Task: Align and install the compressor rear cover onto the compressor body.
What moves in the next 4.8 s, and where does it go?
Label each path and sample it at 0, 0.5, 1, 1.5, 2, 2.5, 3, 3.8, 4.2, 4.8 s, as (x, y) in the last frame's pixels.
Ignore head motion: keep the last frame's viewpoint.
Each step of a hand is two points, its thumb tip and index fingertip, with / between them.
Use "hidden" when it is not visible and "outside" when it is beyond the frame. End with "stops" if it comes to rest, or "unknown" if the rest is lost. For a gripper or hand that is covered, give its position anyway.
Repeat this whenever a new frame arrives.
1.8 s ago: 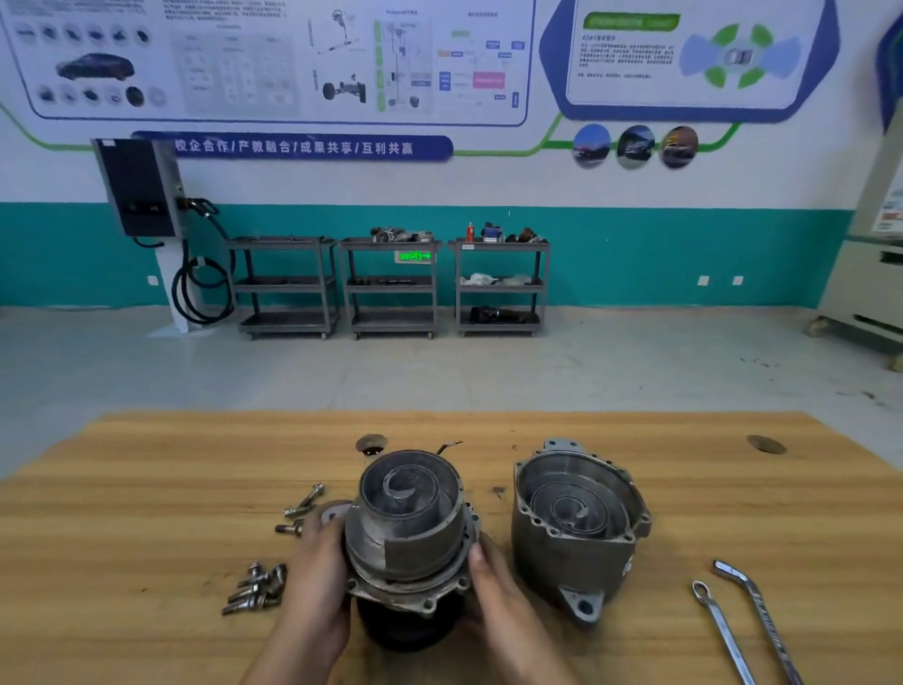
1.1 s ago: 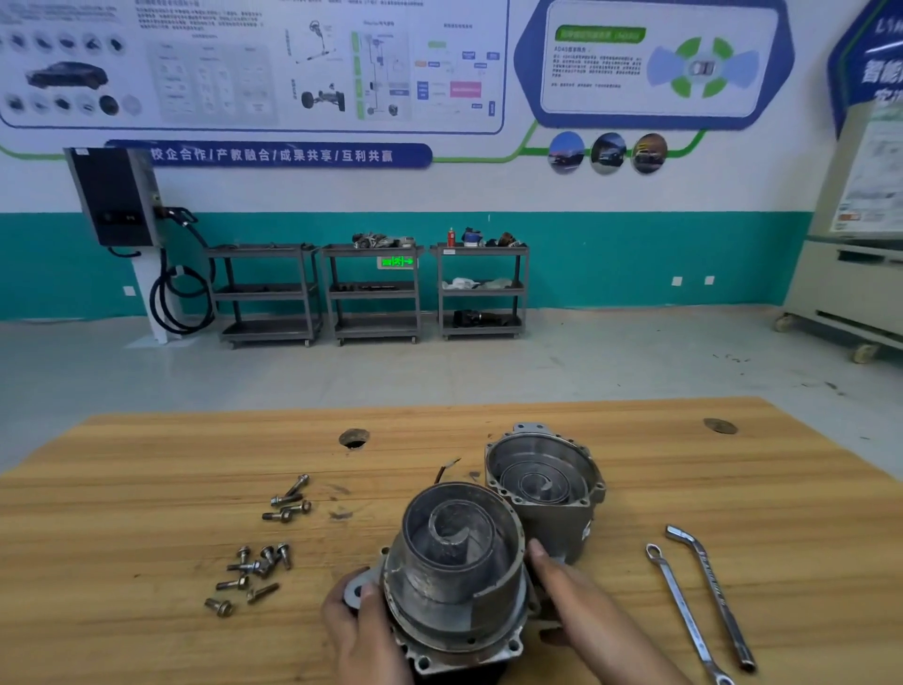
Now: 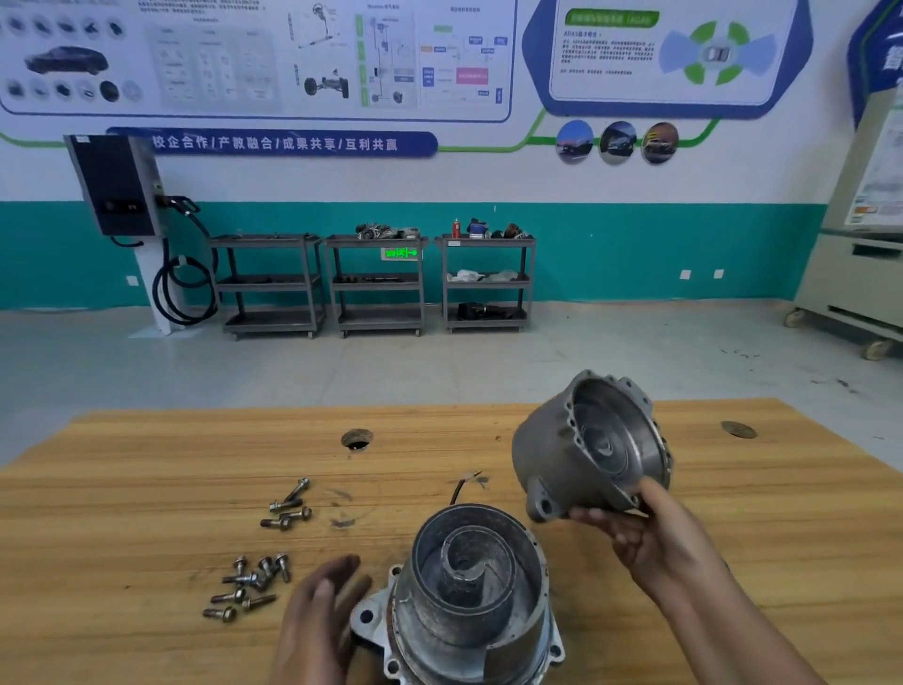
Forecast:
gray metal compressor rear cover: (593, 446) (533, 317) (472, 339) (449, 357) (448, 392) (474, 510) (479, 573) (476, 599) (477, 599) (476, 586)
left hand: (340, 562)/(366, 541) (445, 392)/(489, 420) (371, 337)/(507, 381) (369, 341)/(444, 363) (412, 424)/(382, 356) (471, 584)/(396, 415) (480, 672)/(396, 490) outside/(399, 543) outside/(400, 531) outside/(413, 535)
right hand: (615, 485)/(596, 491) (554, 394)/(519, 384) (496, 388)/(481, 392) (541, 398)/(505, 364) (516, 366)/(493, 388) (534, 563)/(517, 445) (555, 655)/(531, 499) (539, 676)/(523, 535) (535, 670)/(522, 530) outside/(515, 539)

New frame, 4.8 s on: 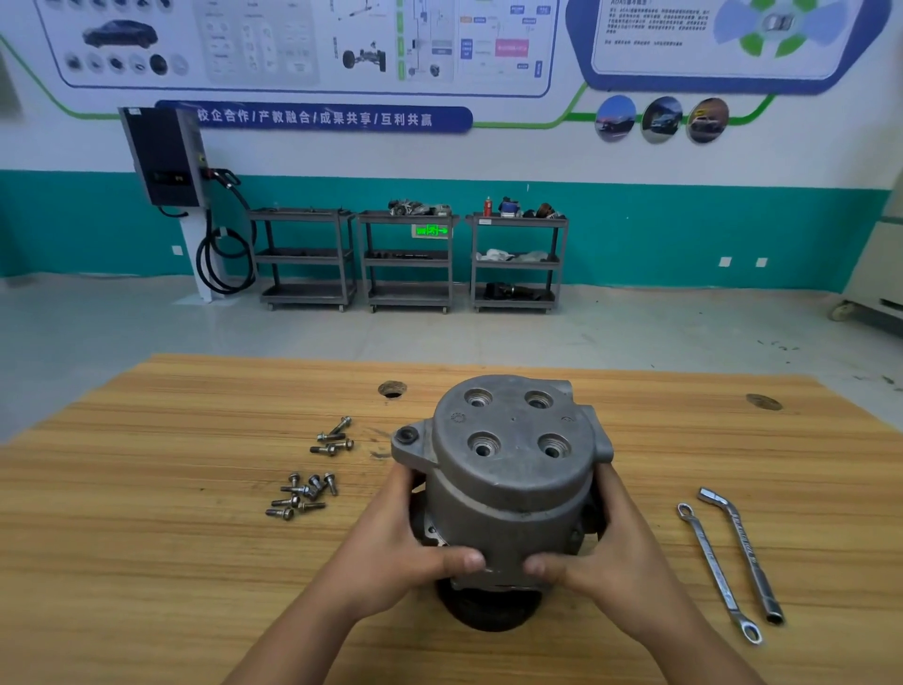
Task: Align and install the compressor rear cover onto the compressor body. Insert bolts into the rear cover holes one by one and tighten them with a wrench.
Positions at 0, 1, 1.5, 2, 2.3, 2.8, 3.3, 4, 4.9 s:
gray metal compressor rear cover: (508, 475) (498, 471) (513, 470) (508, 470) (511, 471) (518, 476) (530, 475) (530, 475) (517, 474)
double-ended ring wrench: (717, 571) (717, 571) (717, 571) (717, 571) (717, 571) (717, 571) (717, 571) (696, 533) (666, 295)
silver hex bolt: (323, 451) (323, 451) (323, 451) (380, 440) (430, 431) (569, 404) (560, 427) (561, 437) (559, 437)
left hand: (489, 561)/(452, 443) (475, 560)/(441, 443) (395, 442)/(408, 441) (320, 440)/(327, 437) (327, 434)/(327, 436) (569, 380)/(561, 386) (560, 405)/(551, 416) (562, 431)/(556, 430) (533, 505)/(506, 409)
right hand: (521, 591)/(541, 453) (509, 580)/(538, 447) (524, 586)/(551, 452) (519, 574)/(547, 446) (521, 576)/(553, 444) (517, 567)/(551, 434) (602, 543)/(598, 453) (691, 535)/(695, 543) (695, 263)/(658, 284)

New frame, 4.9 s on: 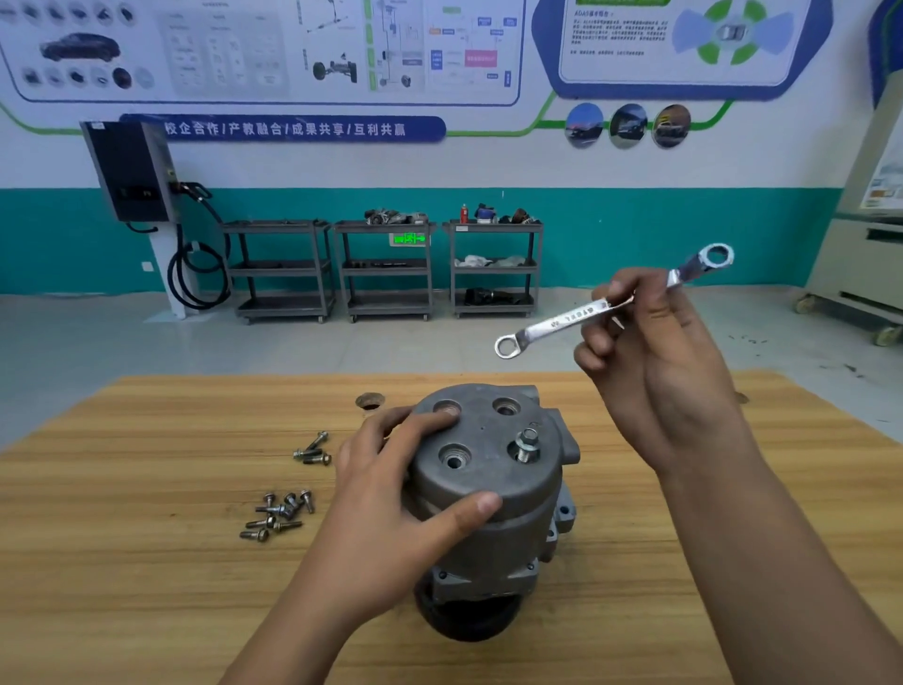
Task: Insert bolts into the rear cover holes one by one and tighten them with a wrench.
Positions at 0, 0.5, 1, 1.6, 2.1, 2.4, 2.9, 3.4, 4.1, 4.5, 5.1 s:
gray metal compressor rear cover: (483, 483) (481, 482) (482, 484) (484, 486) (483, 496) (485, 498) (486, 501) (484, 503) (482, 499) stops
double-ended ring wrench: (615, 302) (563, 378) (589, 398) (470, 527) (457, 390) (561, 389) (543, 542) (527, 380) (574, 554) (439, 406) (642, 517)
silver hex bolt: (526, 445) (526, 445) (524, 445) (527, 440) (523, 449) (526, 447) (526, 447) (525, 447) (524, 466) stops
left hand: (498, 513)/(473, 418) (497, 514)/(470, 420) (499, 514)/(472, 423) (494, 515)/(471, 423) (498, 511)/(465, 422) (501, 509)/(468, 421) (502, 509)/(470, 420) (481, 485)/(456, 430) (512, 492)/(437, 404) (536, 530)/(447, 411) (530, 535)/(450, 416)
right hand: (644, 270)/(610, 291) (568, 336)/(565, 342) (601, 364)/(594, 366) (500, 481)/(467, 456) (456, 393)/(459, 403) (516, 378)/(525, 381) (527, 486)/(515, 425) (502, 378)/(534, 403) (532, 480)/(525, 424) (466, 406)/(502, 418) (548, 457)/(545, 431)

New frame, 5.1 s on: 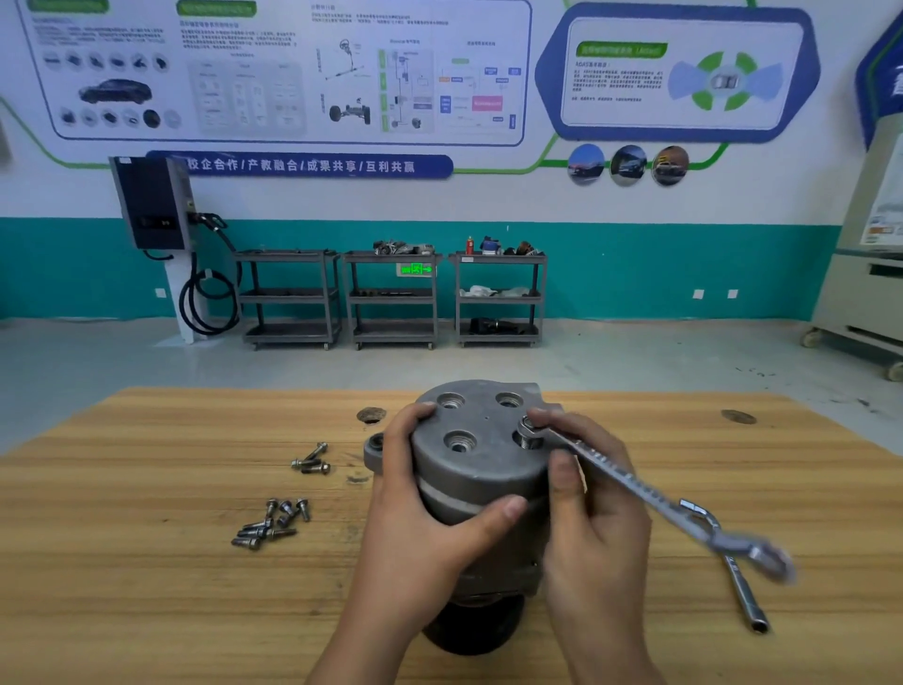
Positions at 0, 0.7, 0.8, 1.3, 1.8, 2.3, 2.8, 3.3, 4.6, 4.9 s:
double-ended ring wrench: (642, 490) (579, 391) (635, 425) (426, 442) (564, 390) (653, 475) (432, 449) (580, 394) (572, 390) (652, 465)
right hand: (548, 443)/(544, 413) (527, 387)/(553, 367) (544, 402)/(599, 383) (475, 420)/(473, 394) (531, 402)/(564, 366) (543, 441)/(560, 410) (479, 411)/(498, 416) (533, 384)/(545, 374) (514, 400)/(529, 374) (540, 430)/(566, 423)

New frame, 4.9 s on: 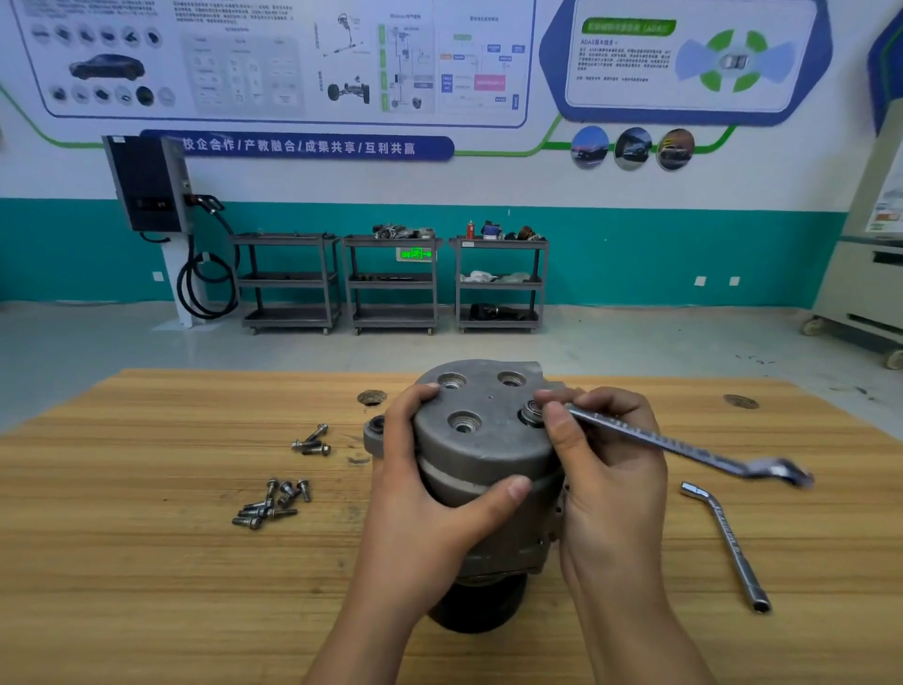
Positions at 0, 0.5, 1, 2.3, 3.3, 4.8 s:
double-ended ring wrench: (663, 443) (432, 418) (617, 390) (656, 436) (496, 356) (595, 385)
right hand: (547, 408)/(574, 401) (473, 405)/(510, 411) (525, 378)/(583, 347) (536, 396)/(545, 382) (487, 351)/(524, 375) (545, 373)/(598, 349)

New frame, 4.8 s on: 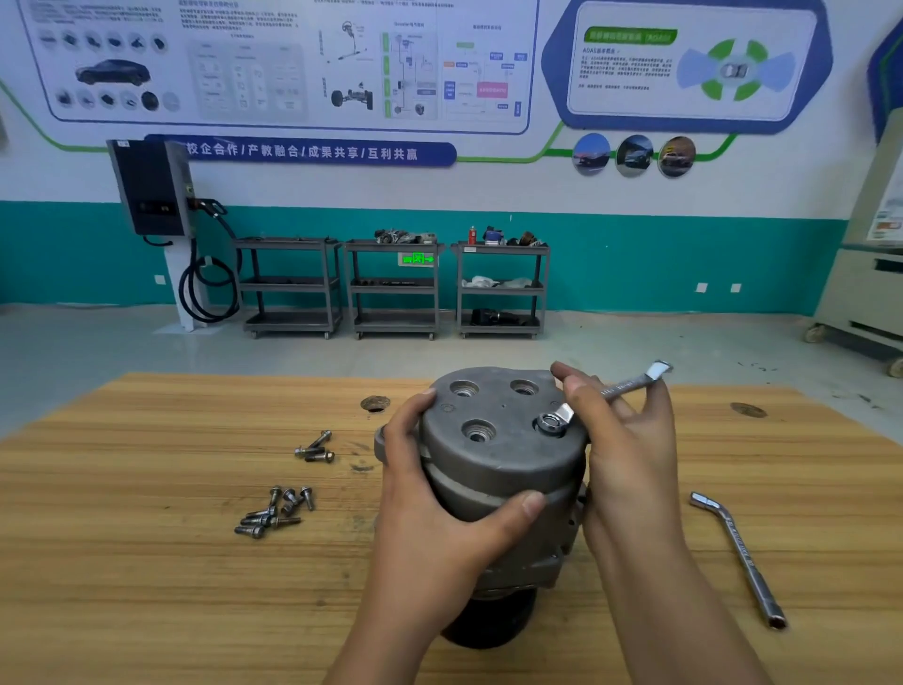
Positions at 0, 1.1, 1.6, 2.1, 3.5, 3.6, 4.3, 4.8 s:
double-ended ring wrench: (608, 394) (645, 421) (671, 454) hidden (613, 541) (613, 539) (616, 515) (691, 344)
silver hex bolt: (320, 458) (320, 458) (320, 458) hidden (536, 384) (531, 378) stops
left hand: (554, 518)/(452, 389) (530, 511)/(446, 391) (532, 523)/(414, 373) (317, 450)/(327, 433) (531, 353)/(551, 349) (522, 342)/(548, 344) (531, 363)/(547, 363) (504, 424)/(470, 370)
right hand: (557, 381)/(610, 357) (769, 399)/(721, 413) (729, 349)/(692, 378) (585, 463)/(545, 421) (582, 442)/(546, 423) (583, 440)/(549, 419) (601, 431)/(559, 434) (799, 308)/(782, 338)

